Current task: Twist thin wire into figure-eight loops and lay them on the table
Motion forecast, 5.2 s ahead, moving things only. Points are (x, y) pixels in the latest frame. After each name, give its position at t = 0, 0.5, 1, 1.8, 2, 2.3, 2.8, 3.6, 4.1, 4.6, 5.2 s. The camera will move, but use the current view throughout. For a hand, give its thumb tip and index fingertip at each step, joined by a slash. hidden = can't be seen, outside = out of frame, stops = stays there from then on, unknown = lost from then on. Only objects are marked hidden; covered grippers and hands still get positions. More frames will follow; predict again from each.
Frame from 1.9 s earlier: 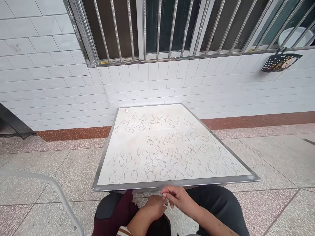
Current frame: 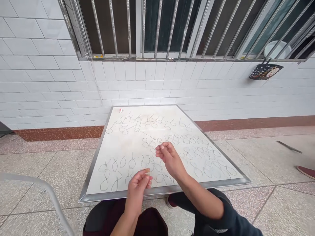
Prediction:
thin wire loop: (155, 151) (161, 196) (168, 202) (172, 227) (173, 227) (174, 224) (172, 210) (165, 204) (163, 203) (164, 202) (165, 199)
left hand: (150, 177)/(151, 172) (155, 187)/(155, 177) (161, 197)/(160, 188) (176, 215)/(175, 204) (178, 217)/(176, 205) (179, 220)/(174, 203) (175, 215)/(162, 185) (162, 202)/(148, 180) (161, 202)/(148, 181) (162, 202)/(152, 182) (163, 203)/(150, 180)
right hand: (161, 145)/(161, 147) (170, 194)/(168, 196) (173, 206)/(172, 204) (173, 189)/(161, 190) (174, 190)/(162, 192) (172, 199)/(167, 197) (175, 188)/(170, 187) (167, 197)/(167, 195) (165, 203)/(164, 197) (164, 198)/(166, 198) (167, 191)/(167, 195)

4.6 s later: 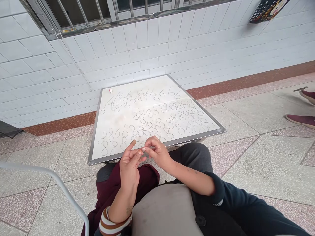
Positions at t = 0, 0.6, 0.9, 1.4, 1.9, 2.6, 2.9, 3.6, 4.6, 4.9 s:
thin wire loop: (144, 151) (145, 149) (145, 153) (147, 153) (146, 154) (147, 154) (148, 157) (148, 161) stops
left hand: (141, 151)/(135, 141) (142, 152)/(134, 140) (145, 154)/(139, 141) (146, 153)/(140, 142) (145, 154)/(141, 143) (146, 154)/(140, 142) (147, 156)/(142, 143) (147, 155)/(141, 143) (145, 154)/(138, 144) (145, 154)/(138, 144)
right hand: (143, 149)/(146, 149) (144, 143)/(146, 147) (144, 150)/(147, 154) (145, 146)/(147, 150) (147, 148)/(147, 151) (148, 146)/(148, 150) (149, 148)/(146, 148) (150, 147)/(147, 147) (150, 150)/(146, 147) (148, 153)/(145, 148)

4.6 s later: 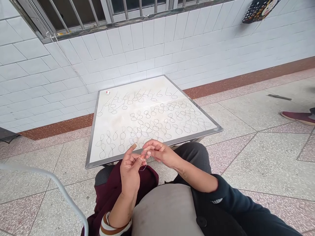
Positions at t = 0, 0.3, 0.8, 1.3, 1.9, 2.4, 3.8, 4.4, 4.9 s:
thin wire loop: (144, 162) (144, 161) (146, 158) (145, 155) (144, 154) (144, 153) (144, 156) (144, 157) (146, 159)

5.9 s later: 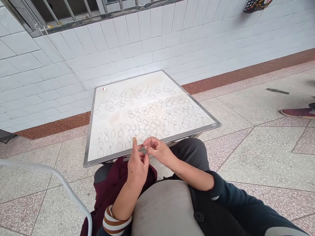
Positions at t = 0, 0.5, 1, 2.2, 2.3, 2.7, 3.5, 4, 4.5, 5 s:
thin wire loop: (145, 151) (145, 151) (144, 152) (142, 155) (142, 155) (143, 157) (142, 154) (143, 156) (142, 158) (140, 158)
left hand: (146, 154)/(135, 138) (147, 154)/(136, 139) (142, 151)/(135, 140) (142, 152)/(136, 140) (142, 153)/(136, 141) (143, 154)/(137, 140) (142, 154)/(136, 141) (143, 157)/(134, 144) (140, 156)/(130, 144) (137, 153)/(126, 143)
right hand: (145, 148)/(145, 146) (144, 150)/(144, 146) (143, 150)/(143, 145) (143, 146)/(141, 150) (142, 147)/(140, 149) (144, 149)/(146, 155) (142, 147)/(141, 150) (140, 148)/(143, 149) (142, 154)/(143, 148) (141, 162)/(142, 150)

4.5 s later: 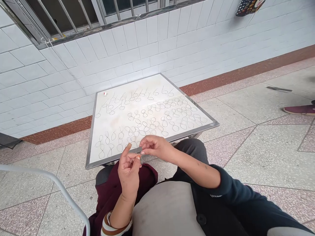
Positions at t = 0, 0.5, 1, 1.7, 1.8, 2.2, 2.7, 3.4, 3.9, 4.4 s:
thin wire loop: (141, 157) (139, 158) (140, 157) (136, 152) (135, 152) (137, 153) (139, 150) (138, 138) (120, 118) (121, 118)
left hand: (138, 155)/(129, 144) (136, 153)/(126, 144) (136, 152)/(126, 144) (135, 150)/(127, 142) (135, 150)/(126, 143) (134, 150)/(126, 144) (137, 149)/(129, 143) (121, 150)/(116, 146) (125, 157)/(128, 155) (129, 157)/(133, 156)
right hand: (141, 154)/(141, 148) (139, 162)/(140, 150) (140, 155)/(140, 155) (139, 158)/(137, 156) (139, 158)/(138, 155) (140, 154)/(141, 154) (142, 152)/(142, 152) (143, 140)/(143, 141) (128, 120)/(127, 121) (129, 120)/(129, 121)

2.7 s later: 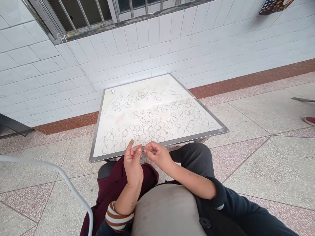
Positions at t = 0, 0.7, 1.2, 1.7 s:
thin wire loop: (143, 149) (142, 137) (125, 115) (127, 116)
left hand: (140, 148)/(133, 141) (124, 147)/(119, 143) (127, 154)/(130, 153) (132, 155)/(136, 154)
right hand: (144, 151)/(144, 151) (146, 139)/(146, 140) (133, 118)/(132, 119) (134, 118)/(134, 119)

